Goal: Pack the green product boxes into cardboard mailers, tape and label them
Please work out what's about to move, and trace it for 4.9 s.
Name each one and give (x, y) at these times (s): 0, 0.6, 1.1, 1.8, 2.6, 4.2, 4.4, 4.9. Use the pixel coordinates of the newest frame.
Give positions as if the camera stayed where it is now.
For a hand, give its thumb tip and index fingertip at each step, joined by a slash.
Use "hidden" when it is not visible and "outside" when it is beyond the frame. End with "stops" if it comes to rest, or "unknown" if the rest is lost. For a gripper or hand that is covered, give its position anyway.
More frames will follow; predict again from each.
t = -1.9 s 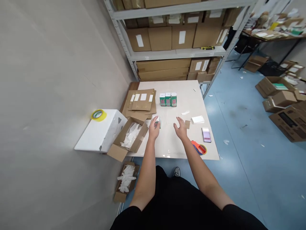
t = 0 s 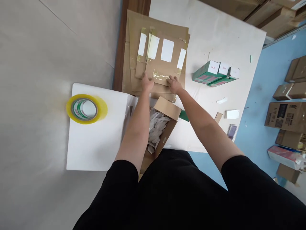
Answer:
brown cardboard mailer box: (166, 59) (170, 48) (190, 39) (285, 63) (213, 131) (203, 144) (204, 144) (202, 141)
left hand: (154, 77)/(150, 70) (155, 74)/(155, 71) (162, 79)/(158, 67) (223, 108)/(228, 94) (205, 148)/(207, 140) (203, 151)/(193, 135) (203, 149)/(193, 134) (201, 146)/(193, 132)
right hand: (165, 86)/(165, 80) (169, 79)/(170, 76) (200, 78)/(201, 70) (268, 119)/(273, 106) (211, 143)/(210, 136) (213, 154)/(215, 144) (214, 156)/(218, 146) (211, 155)/(213, 146)

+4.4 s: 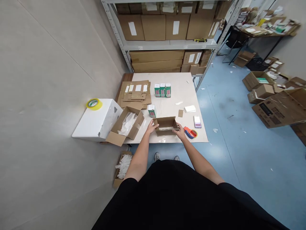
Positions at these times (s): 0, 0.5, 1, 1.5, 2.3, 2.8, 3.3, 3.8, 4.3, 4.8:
orange and blue tape dispenser: (190, 133) (190, 133) (190, 133) (190, 133) (190, 133) (189, 131) (192, 134) (193, 133) (196, 126) (176, 125)
brown cardboard mailer box: (166, 126) (164, 124) (164, 126) (164, 126) (165, 125) (161, 126) (168, 122) (173, 126) (174, 127) hidden
left hand: (160, 124)/(154, 118) (161, 125)/(154, 118) (157, 125)/(156, 119) (158, 125)/(158, 124) (159, 124)/(154, 119) (155, 125)/(152, 122) (162, 120)/(158, 116) (167, 124)/(163, 119) (167, 124)/(162, 120) unknown
right hand: (173, 130)/(175, 123) (172, 131)/(173, 125) (170, 129)/(173, 125) (171, 128)/(175, 122) (186, 123)/(188, 116) (187, 134)/(188, 131) (191, 136)/(193, 133) (191, 135)/(192, 134) (193, 128)/(195, 126) (175, 128)/(175, 126)

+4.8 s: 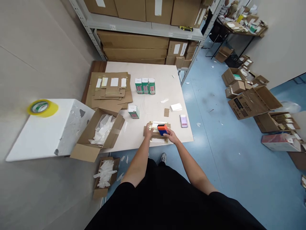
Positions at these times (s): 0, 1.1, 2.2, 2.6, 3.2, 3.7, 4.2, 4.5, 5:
orange and blue tape dispenser: (163, 130) (166, 131) (163, 128) (160, 128) (159, 128) (158, 128) (158, 128) (159, 128) (172, 128)
right hand: (162, 133)/(162, 130) (166, 137)/(164, 132) (165, 133)/(162, 129) (160, 128)/(161, 127) (158, 128)/(160, 126) (158, 127)/(159, 126) (158, 128)/(161, 127) (159, 128)/(163, 128) (171, 129)/(175, 126)

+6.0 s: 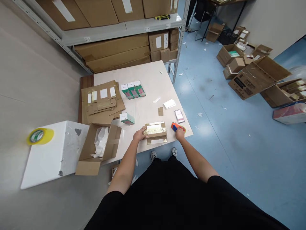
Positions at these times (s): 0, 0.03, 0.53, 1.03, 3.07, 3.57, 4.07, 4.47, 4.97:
brown cardboard mailer box: (156, 132) (156, 132) (156, 132) (155, 132) (151, 132) (153, 130) (152, 133) (146, 138) (124, 157)
left hand: (147, 137)/(146, 127) (147, 137)/(146, 127) (149, 130)/(146, 127) (147, 131)/(143, 127) (149, 138)/(147, 132) (148, 139)/(149, 139) (149, 142)/(150, 143) (144, 147)/(145, 147) (131, 165)/(131, 164)
right hand: (177, 132)/(178, 129) (177, 132)/(178, 129) (160, 130)/(165, 129) (164, 128)/(167, 128) (161, 131)/(164, 123) (166, 130)/(166, 125) (160, 125)/(159, 121) (150, 126)/(151, 128) (126, 139)/(121, 134)

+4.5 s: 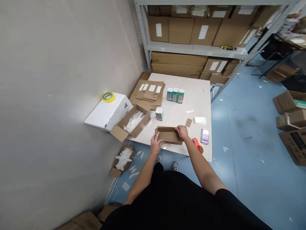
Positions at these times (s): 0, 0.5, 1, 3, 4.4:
brown cardboard mailer box: (169, 135) (149, 138) (140, 137) (142, 139) (168, 130)
left hand: (162, 142)/(163, 142) (146, 149)/(146, 148) (136, 149)/(136, 149) (138, 149)/(139, 149) (163, 139)/(164, 139)
right hand: (176, 128)/(175, 130) (153, 126)/(152, 121) (136, 120)/(135, 115) unknown

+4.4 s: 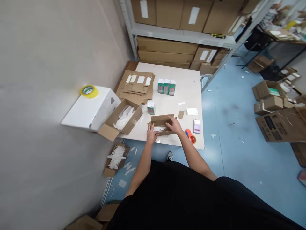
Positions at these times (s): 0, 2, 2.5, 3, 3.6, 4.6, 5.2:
brown cardboard mailer box: (162, 125) (167, 124) (167, 124) (167, 124) (169, 123) (138, 134) (132, 133)
green and white product box: (151, 107) (150, 106) (152, 103) (168, 121) (169, 123) (138, 135) (132, 135)
handful of white paper filler: (160, 128) (161, 121) (161, 121) (161, 121) hidden hidden hidden
left hand: (158, 134)/(158, 133) (149, 104)/(149, 100) (143, 100)/(144, 97) (161, 116)/(162, 113) (163, 131)/(162, 128) (137, 145)/(138, 143) (130, 145)/(132, 144)
right hand: (166, 123)/(166, 115) (153, 104)/(151, 105) (165, 103)/(162, 103) (181, 118)/(183, 117) (180, 119)/(181, 115) (139, 125)/(138, 119) (123, 123)/(121, 119)

